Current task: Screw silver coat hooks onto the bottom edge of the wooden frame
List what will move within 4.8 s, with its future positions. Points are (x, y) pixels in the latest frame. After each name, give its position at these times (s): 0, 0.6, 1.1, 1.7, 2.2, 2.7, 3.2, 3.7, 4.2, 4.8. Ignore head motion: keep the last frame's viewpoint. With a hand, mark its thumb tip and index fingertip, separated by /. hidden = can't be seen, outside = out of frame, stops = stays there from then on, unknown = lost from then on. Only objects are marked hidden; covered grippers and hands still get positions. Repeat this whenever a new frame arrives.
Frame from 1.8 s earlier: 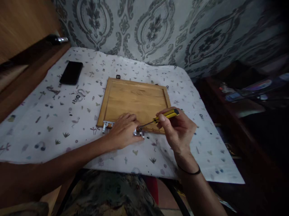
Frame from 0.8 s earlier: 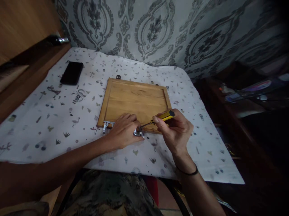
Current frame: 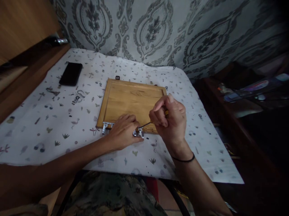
yellow and black screwdriver: (154, 121) (154, 121) (150, 123) (153, 122) (148, 123) (152, 118) (147, 124) (151, 120) (152, 117) (152, 123)
right hand: (171, 91)/(156, 111) (161, 106)/(153, 118) (163, 94)/(163, 120) (156, 114)/(147, 123) (157, 94)/(161, 120) (157, 101)/(143, 114) (151, 99)/(156, 121) (164, 104)/(144, 110) (157, 100)/(149, 114) (175, 96)/(161, 122)

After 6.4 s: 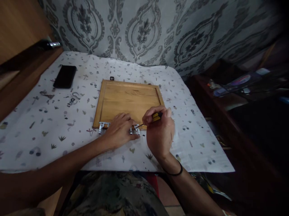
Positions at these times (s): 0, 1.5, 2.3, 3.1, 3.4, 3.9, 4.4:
yellow and black screwdriver: (150, 120) (149, 122) (140, 124) (147, 123) (152, 121) (150, 120) (146, 118)
right hand: (166, 105)/(148, 118) (154, 102)/(147, 113) (143, 109)/(156, 123) (162, 100)/(157, 122) (170, 97)/(165, 117) (163, 97)/(160, 115) (159, 91)/(154, 115)

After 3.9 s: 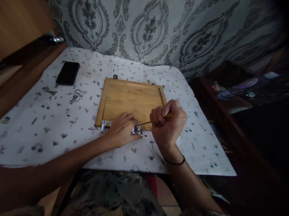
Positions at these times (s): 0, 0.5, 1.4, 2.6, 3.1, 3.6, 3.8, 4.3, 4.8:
yellow and black screwdriver: (155, 121) (152, 118) (145, 116) (155, 115) (156, 113) (156, 113) (155, 113) (155, 113) (157, 115)
right hand: (171, 97)/(166, 116) (168, 91)/(160, 116) (143, 111)/(126, 105) (152, 97)/(142, 104) (156, 93)/(142, 106) (156, 93)/(144, 106) (155, 94)/(145, 106) (156, 93)/(144, 106) (159, 97)/(148, 114)

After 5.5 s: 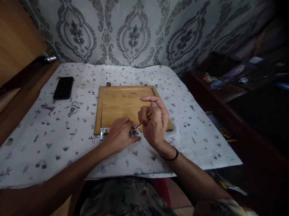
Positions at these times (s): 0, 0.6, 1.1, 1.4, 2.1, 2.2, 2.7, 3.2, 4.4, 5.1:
yellow and black screwdriver: (145, 120) (140, 120) (142, 122) (141, 119) (143, 118) (143, 118) (139, 120) (138, 123) (142, 120) (143, 121)
right hand: (150, 97)/(142, 100) (138, 112)/(150, 124) (145, 92)/(150, 116) (147, 95)/(141, 115) (137, 106)/(135, 119) (136, 106)/(131, 113) (139, 100)/(130, 118) (135, 103)/(149, 113) (142, 97)/(150, 119) (140, 108)/(141, 123)

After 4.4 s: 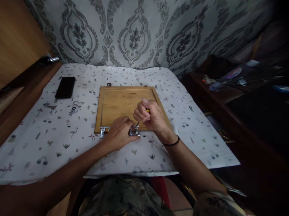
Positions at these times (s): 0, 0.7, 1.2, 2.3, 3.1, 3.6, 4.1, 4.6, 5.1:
yellow and black screwdriver: (142, 118) (143, 119) (140, 121) (139, 124) (139, 119) (143, 118) (140, 121) (141, 120) (137, 127)
right hand: (142, 95)/(149, 117) (139, 106)/(141, 121) (151, 90)/(148, 115) (154, 97)/(147, 120) (136, 98)/(146, 114) (137, 103)/(136, 111) (138, 101)/(134, 99) (137, 102)/(132, 114) (135, 103)/(144, 125)

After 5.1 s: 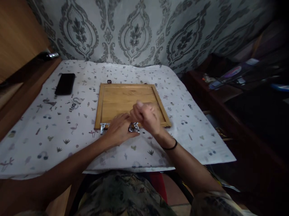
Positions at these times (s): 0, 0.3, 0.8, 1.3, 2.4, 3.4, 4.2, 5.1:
yellow and black screwdriver: (136, 122) (138, 121) (141, 120) (137, 120) (138, 117) (141, 118) (146, 120) (139, 124)
right hand: (135, 98)/(144, 120) (134, 104)/(139, 124) (149, 88)/(149, 114) (139, 90)/(144, 113) (139, 93)/(148, 111) (151, 90)/(150, 115) (165, 89)/(158, 114) (153, 103)/(149, 125)

